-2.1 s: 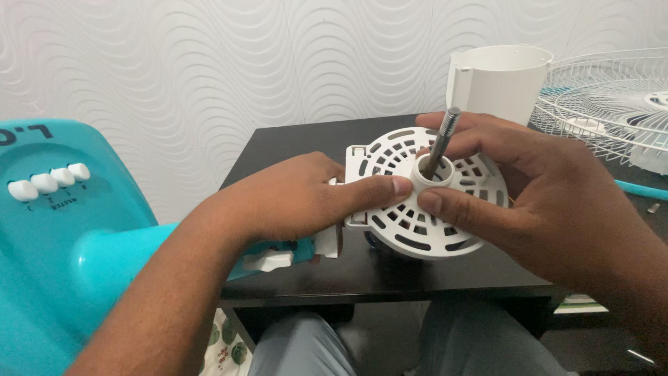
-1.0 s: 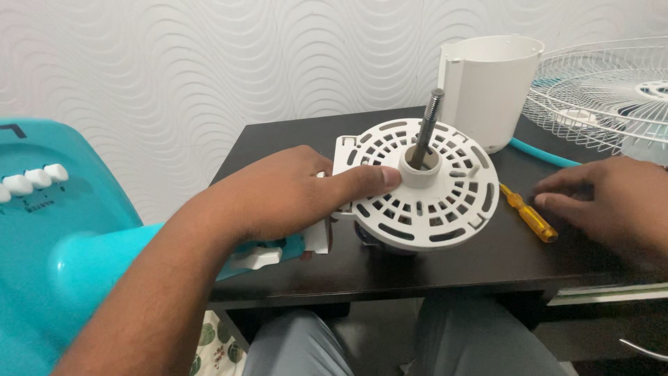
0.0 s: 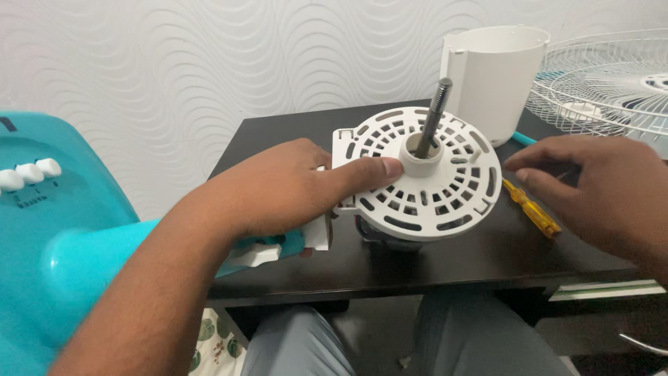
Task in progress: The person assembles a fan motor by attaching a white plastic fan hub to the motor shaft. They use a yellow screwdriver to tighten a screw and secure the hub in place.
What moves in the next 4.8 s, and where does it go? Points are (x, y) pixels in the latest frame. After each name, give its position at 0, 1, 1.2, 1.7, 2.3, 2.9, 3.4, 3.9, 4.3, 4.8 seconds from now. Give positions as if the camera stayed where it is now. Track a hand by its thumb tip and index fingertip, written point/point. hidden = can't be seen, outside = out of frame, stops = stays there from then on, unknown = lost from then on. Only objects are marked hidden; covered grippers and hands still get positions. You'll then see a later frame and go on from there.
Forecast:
teal fan stand with motor: (106, 261) (115, 255) (114, 255) (115, 253) (123, 249) (129, 250) (132, 249) (150, 250) stops
round white slotted plastic hub: (420, 172) (428, 178) (428, 179) (431, 178) (432, 184) (424, 184) (428, 186) (428, 180) (426, 187) (439, 187)
small metal screw: hidden (485, 143) (475, 153) (470, 171) (472, 174) (463, 174) (467, 178) (466, 178) hidden hidden
left hand: (395, 170)/(329, 229) (398, 179)/(337, 226) (402, 180)/(341, 227) (395, 146)/(341, 225) (358, 112)/(342, 194) (363, 115)/(343, 210) (369, 112)/(334, 221) (364, 112)/(329, 211) (360, 110)/(328, 215) (366, 115)/(326, 215)
right hand: (527, 182)/(525, 175) (472, 161)/(464, 149) (492, 167)/(487, 152) (482, 177)/(483, 169) (481, 172)/(484, 165) (472, 178)/(474, 166) (486, 180)/(488, 171) (480, 181)/(495, 174) (472, 177)/(484, 150) (468, 183)/(472, 179)

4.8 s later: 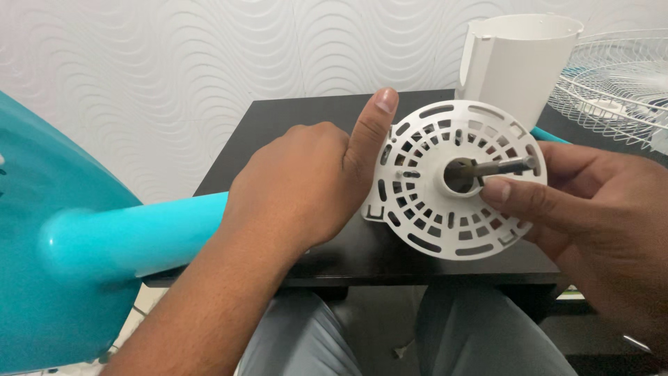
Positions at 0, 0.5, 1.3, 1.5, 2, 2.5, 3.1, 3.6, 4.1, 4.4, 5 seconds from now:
teal fan stand with motor: (151, 236) (153, 233) (144, 223) (155, 214) (158, 231) (151, 243) (142, 237) (151, 230) (148, 229) (144, 227) (139, 220)
round white slotted plastic hub: (459, 179) (458, 188) (453, 185) (455, 178) (470, 209) (479, 214) (461, 204) (464, 207) (461, 209) (465, 210) (462, 219)
left hand: (387, 97)/(337, 205) (382, 98)/(335, 203) (412, 122)/(338, 179) (397, 126)/(337, 176) (466, 193)/(428, 160) (483, 194)/(449, 176) (465, 189)/(437, 161) (466, 194)/(449, 170) (465, 196)/(449, 163) (464, 206)/(461, 167) (471, 157)/(433, 157)
right hand: (490, 176)/(491, 172) (507, 183)/(529, 151) (491, 182)/(502, 149) (503, 187)/(502, 152) (504, 222)/(499, 187) (524, 225)/(525, 169) (509, 219)/(511, 163) (500, 221)/(495, 192) (498, 229)/(495, 210) (496, 226)/(495, 214) (501, 243)/(496, 223)

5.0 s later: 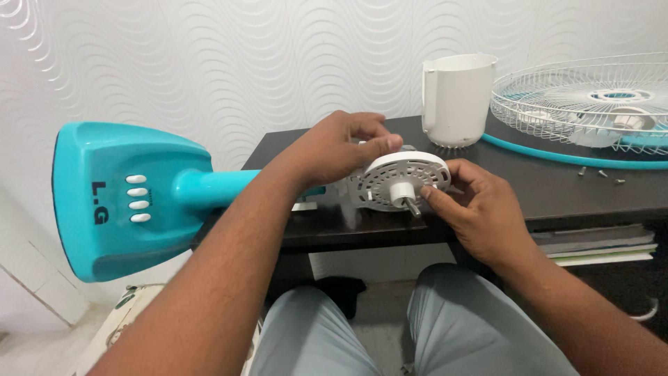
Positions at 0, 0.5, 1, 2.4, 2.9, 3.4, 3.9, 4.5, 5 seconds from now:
teal fan stand with motor: (228, 188) (222, 191) (225, 196) (190, 219) (182, 171) (187, 171) (186, 169) (185, 175) (198, 205)
round white slotted plastic hub: (404, 182) (396, 184) (398, 193) (389, 185) (388, 164) (395, 160) (397, 157) (400, 153) (401, 173)
left hand: (398, 144)/(387, 150) (369, 175)/(355, 162) (358, 190)/(350, 164) (318, 209)/(323, 150) (318, 176)/(336, 97) (322, 168)/(341, 92) (324, 169)/(341, 92) (323, 171)/(342, 97) (331, 200)/(338, 164)
right hand: (426, 192)/(425, 184) (420, 191)/(422, 183) (420, 200)/(420, 191) (417, 198)/(421, 183) (423, 174)/(436, 160) (421, 172)/(435, 154) (426, 173)/(439, 154) (428, 171)/(444, 150) (425, 165)/(442, 137)

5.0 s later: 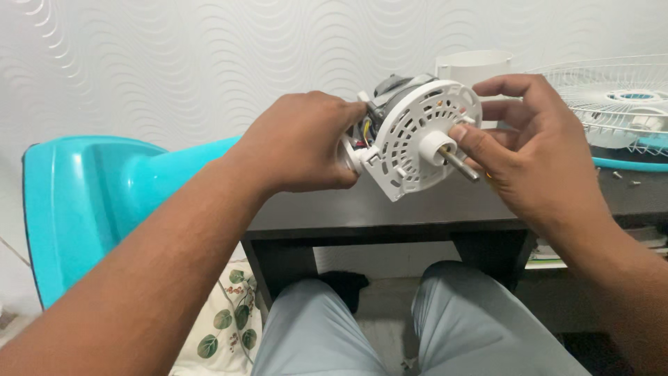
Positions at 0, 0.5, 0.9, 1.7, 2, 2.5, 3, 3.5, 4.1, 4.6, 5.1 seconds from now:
teal fan stand with motor: (188, 169) (197, 209) (206, 212) (206, 209) (205, 207) (206, 206) (204, 207) (204, 205) (203, 206) (205, 208) (197, 210)
round white slotted plastic hub: (428, 140) (415, 158) (418, 161) (417, 157) (417, 157) (416, 157) (416, 157) (417, 157) (418, 152) (414, 158) (412, 160)
yellow screwdriver: hidden hidden hidden hidden (488, 170) (495, 164) (478, 163) (473, 168) (481, 164) (472, 165) (467, 157)
left hand: (344, 171)/(353, 129) (367, 222)/(364, 171) (410, 166)/(365, 163) (405, 163)/(362, 163) (405, 161)/(361, 162) (403, 160)/(362, 161) (403, 167)/(364, 158) (382, 216)/(363, 148) (394, 128)/(366, 153) (391, 136)/(366, 153) (388, 147)/(365, 159)
right hand: (459, 128)/(480, 96) (439, 155)/(450, 144) (442, 158)/(449, 147) (467, 153)/(486, 135) (502, 175)/(509, 166) (484, 168)/(489, 156) (480, 165)/(487, 159) (479, 173)/(488, 158) (479, 168)/(490, 165) (477, 165)/(482, 179) (472, 156)/(478, 174)

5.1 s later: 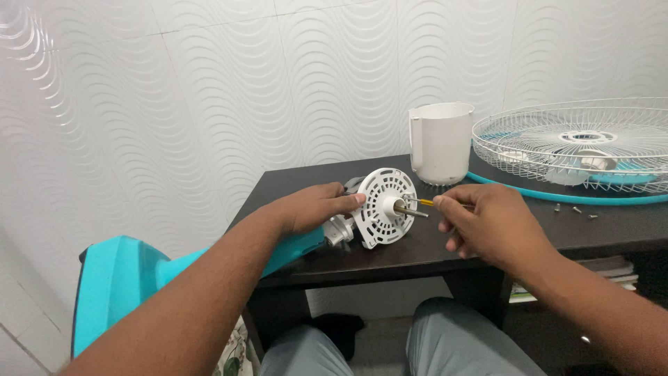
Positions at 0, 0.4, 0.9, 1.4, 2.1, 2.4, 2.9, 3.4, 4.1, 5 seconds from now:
teal fan stand with motor: (192, 262) (190, 262) (195, 261) (197, 258) (196, 257) (195, 260) (180, 256) (270, 232) (261, 231) (218, 227)
round white slotted plastic hub: (386, 206) (385, 208) (385, 206) (385, 204) (384, 202) (383, 200) (387, 205) (401, 212) (386, 182) (385, 178)
yellow screwdriver: (430, 204) (435, 204) (441, 200) (437, 202) (439, 211) (425, 206) (456, 199) (469, 219) stops
left hand: (364, 196)/(346, 205) (368, 198)/(340, 210) (374, 229)/(339, 206) (368, 239)/(340, 203) (366, 240)/(341, 197) (366, 238)/(339, 196) (347, 262)/(343, 202) (330, 243)/(355, 211) (331, 228)/(344, 218) (305, 229)/(301, 185)
right hand: (434, 203)/(442, 217) (431, 216)/(434, 199) (437, 207)/(445, 203) (438, 202)/(439, 214) (439, 216)/(441, 210) (427, 212)/(434, 210) (458, 207)/(465, 203) (451, 201)/(436, 167) (397, 186)/(386, 197) (399, 184)/(393, 184)

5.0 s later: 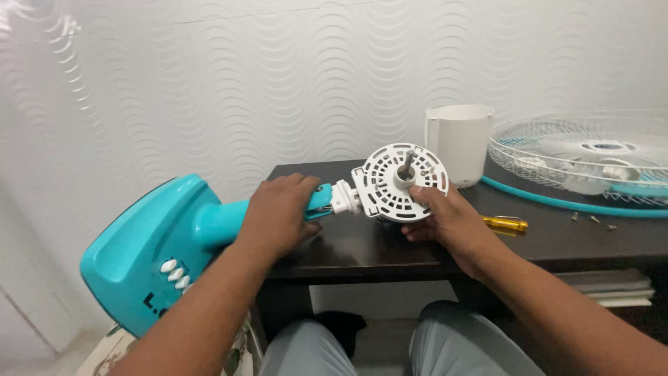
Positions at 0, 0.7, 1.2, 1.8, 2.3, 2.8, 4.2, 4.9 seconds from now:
teal fan stand with motor: (235, 220) (231, 175) (269, 184) (262, 186) stops
round white slotted plastic hub: (403, 183) (442, 174) (469, 173) (460, 180) (456, 183) stops
yellow screwdriver: (499, 222) (499, 222) (499, 222) (499, 222) (499, 222) (535, 188) (525, 179) (525, 179)
left hand: (319, 228)/(319, 185) (341, 226)/(344, 192) (374, 217)/(364, 192) (389, 230)/(379, 185) (373, 224)/(372, 191) stops
right hand: (417, 190)/(410, 190) (455, 182)/(431, 194) (480, 181)/(459, 199) (465, 189)/(449, 200) (500, 208)/(504, 196) (553, 202)/(562, 186) (537, 183)/(546, 181) (538, 178)/(545, 184)

